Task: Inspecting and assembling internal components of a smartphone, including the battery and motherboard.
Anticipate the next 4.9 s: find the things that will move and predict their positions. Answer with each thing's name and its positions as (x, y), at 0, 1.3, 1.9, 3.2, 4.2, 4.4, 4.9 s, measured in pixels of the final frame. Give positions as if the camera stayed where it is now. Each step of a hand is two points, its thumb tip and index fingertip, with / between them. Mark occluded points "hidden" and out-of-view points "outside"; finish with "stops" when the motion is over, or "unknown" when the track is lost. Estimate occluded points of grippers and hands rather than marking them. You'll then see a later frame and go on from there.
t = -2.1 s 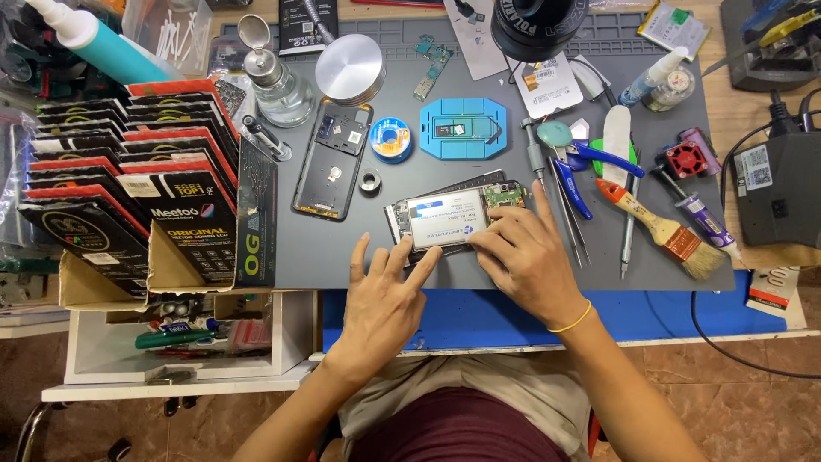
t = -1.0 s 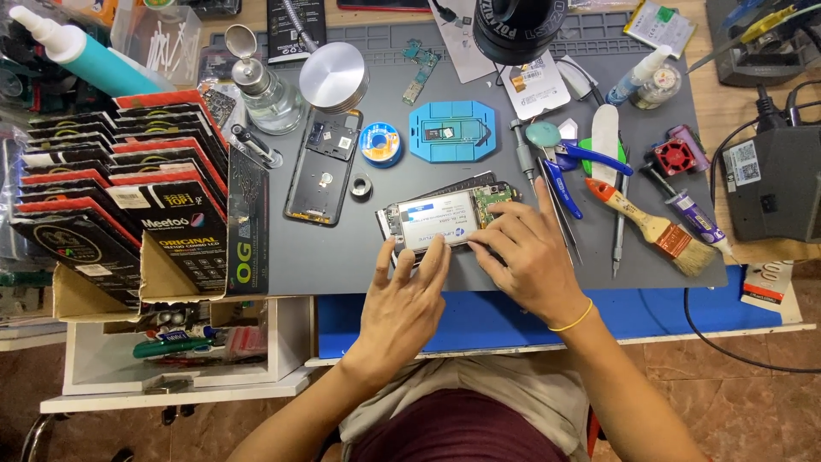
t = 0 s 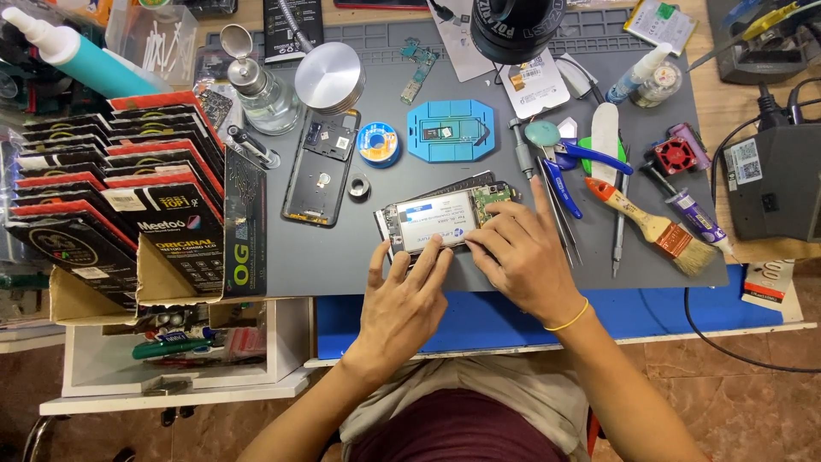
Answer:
left hand: (432, 285)/(447, 252) (437, 284)/(454, 250) (442, 281)/(455, 251) (442, 283)/(473, 245) (465, 290)/(475, 245) stops
right hand: (469, 235)/(471, 236) (507, 232)/(508, 227) (485, 240)/(490, 236) (515, 227)/(512, 222) (487, 236)/(488, 234) (485, 237)/(487, 237) (509, 230)/(511, 226)

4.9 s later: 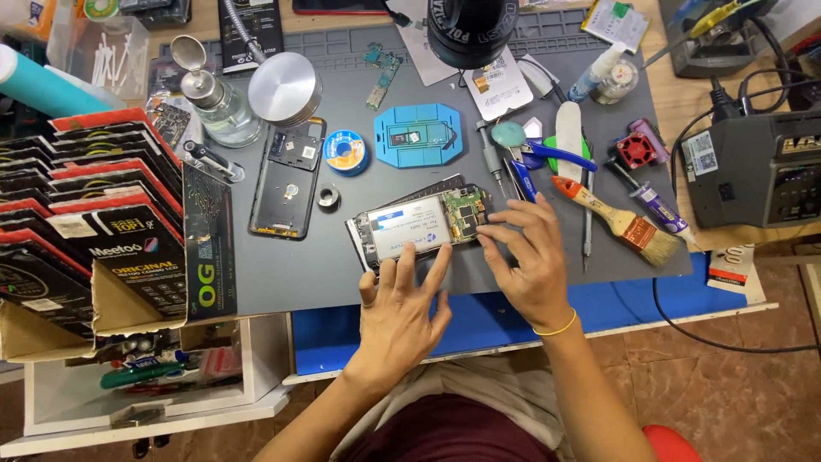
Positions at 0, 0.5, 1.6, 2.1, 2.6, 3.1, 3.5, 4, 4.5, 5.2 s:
left hand: (442, 292)/(450, 247) (443, 292)/(453, 247) (353, 268)/(348, 240) (363, 271)/(361, 243) (381, 271)/(382, 256) (443, 246)/(439, 245) (448, 245)/(445, 247) (449, 241)/(447, 243) (448, 244)/(445, 239) (364, 264)/(376, 254)
right hand: (480, 232)/(481, 228) (478, 233)/(477, 228) (447, 247)/(448, 244) (444, 249)/(446, 250) (456, 252)/(455, 251) (461, 243)/(464, 230) (479, 232)/(478, 220) (463, 240)/(464, 231) (458, 238)/(461, 236) (458, 243)/(460, 241)

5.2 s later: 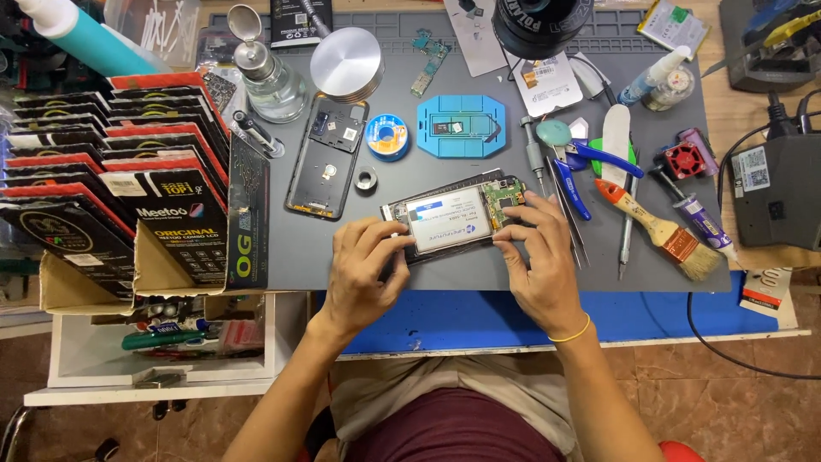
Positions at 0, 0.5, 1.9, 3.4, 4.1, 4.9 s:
left hand: (399, 251)/(414, 241) (393, 252)/(410, 243) (483, 230)/(482, 234) (487, 233)/(482, 233) (368, 232)/(384, 212) (417, 254)/(413, 254)
right hand: (497, 238)/(499, 236) (496, 225)/(501, 226) (520, 227)/(515, 222) (504, 235)/(506, 232) (498, 239)/(501, 236) (501, 249)/(498, 251)

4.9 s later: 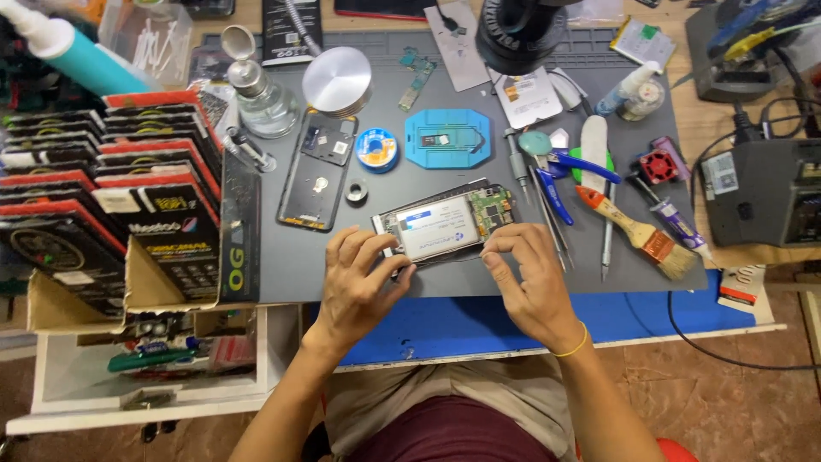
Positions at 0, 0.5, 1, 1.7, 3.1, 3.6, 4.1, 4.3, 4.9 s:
gray precision screwdriver: (518, 164) (518, 164) (518, 164) (518, 164) (518, 164) (516, 159) (413, 215) (407, 220) (404, 235)
left hand: (407, 261)/(403, 262) (413, 262)/(406, 257) (411, 262)/(409, 262) (413, 258)/(410, 256) (383, 257)/(386, 219) (376, 260)/(380, 218) (401, 269)/(381, 212) (401, 270)/(382, 214) (406, 273)/(393, 246)
right hand: (488, 254)/(485, 256) (497, 252)/(492, 255) (495, 241)/(495, 242) (491, 236)/(494, 241) (564, 186)/(561, 177) (512, 166)/(527, 161) (415, 232)/(413, 179) (408, 239)/(406, 190) (406, 247)/(404, 221)

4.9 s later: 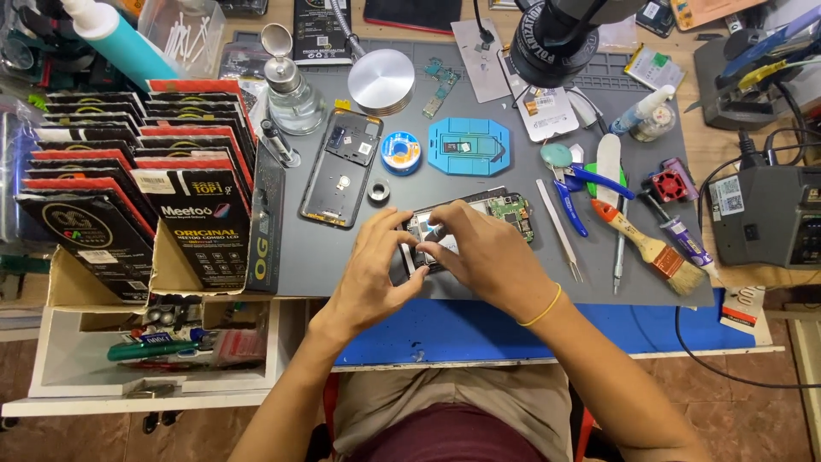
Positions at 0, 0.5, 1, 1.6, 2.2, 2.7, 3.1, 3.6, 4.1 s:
gray precision screwdriver: (432, 232) (417, 242) (423, 233) (432, 233) (445, 219) (440, 216) (430, 220) (420, 223) (417, 233)
left hand: (428, 271)/(417, 244) (428, 268)/(413, 238) (426, 266)/(414, 238) (429, 268)/(419, 238) (424, 257)/(417, 236) (424, 258)/(410, 226) stops
right hand: (432, 245)/(434, 218) (427, 257)/(415, 227) (420, 258)/(414, 212) (438, 251)/(414, 215) (443, 225)/(434, 200) (437, 222)/(428, 198) (434, 226)/(414, 201) (417, 217)/(429, 203) (414, 252)/(412, 207)

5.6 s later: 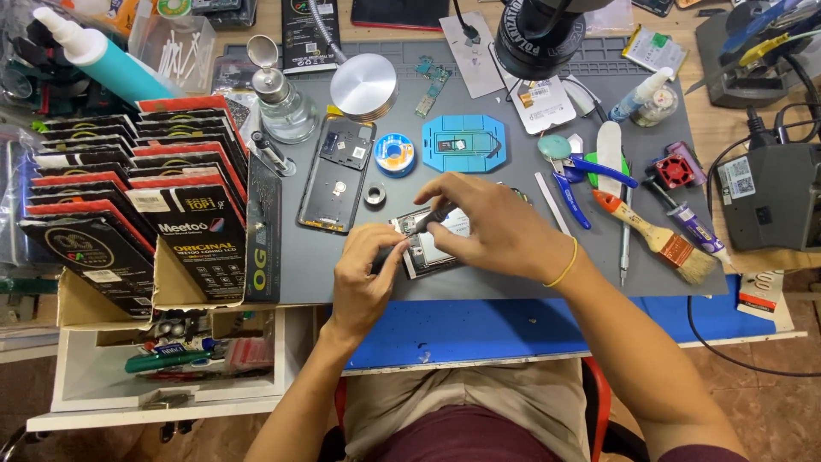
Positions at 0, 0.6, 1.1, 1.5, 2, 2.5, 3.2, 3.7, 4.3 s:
gray precision screwdriver: (434, 214) (432, 211) (423, 213) (416, 214) (421, 213) (430, 209) (437, 201) (411, 216) hidden
left hand: (408, 244)/(407, 242) (399, 237)/(404, 228) (400, 237)/(403, 228) (397, 237)/(402, 228) (393, 235)/(398, 226) (391, 235)/(397, 225) (368, 225)/(364, 223) (337, 213)/(334, 205) (365, 225)/(371, 208)
right hand: (434, 228)/(419, 202) (435, 217)/(420, 196) (420, 220)/(401, 206) (417, 215)/(402, 187) (426, 223)/(407, 190) (424, 210)/(417, 185) (426, 209)/(416, 188) (417, 221)/(398, 200) (396, 216)/(405, 194)

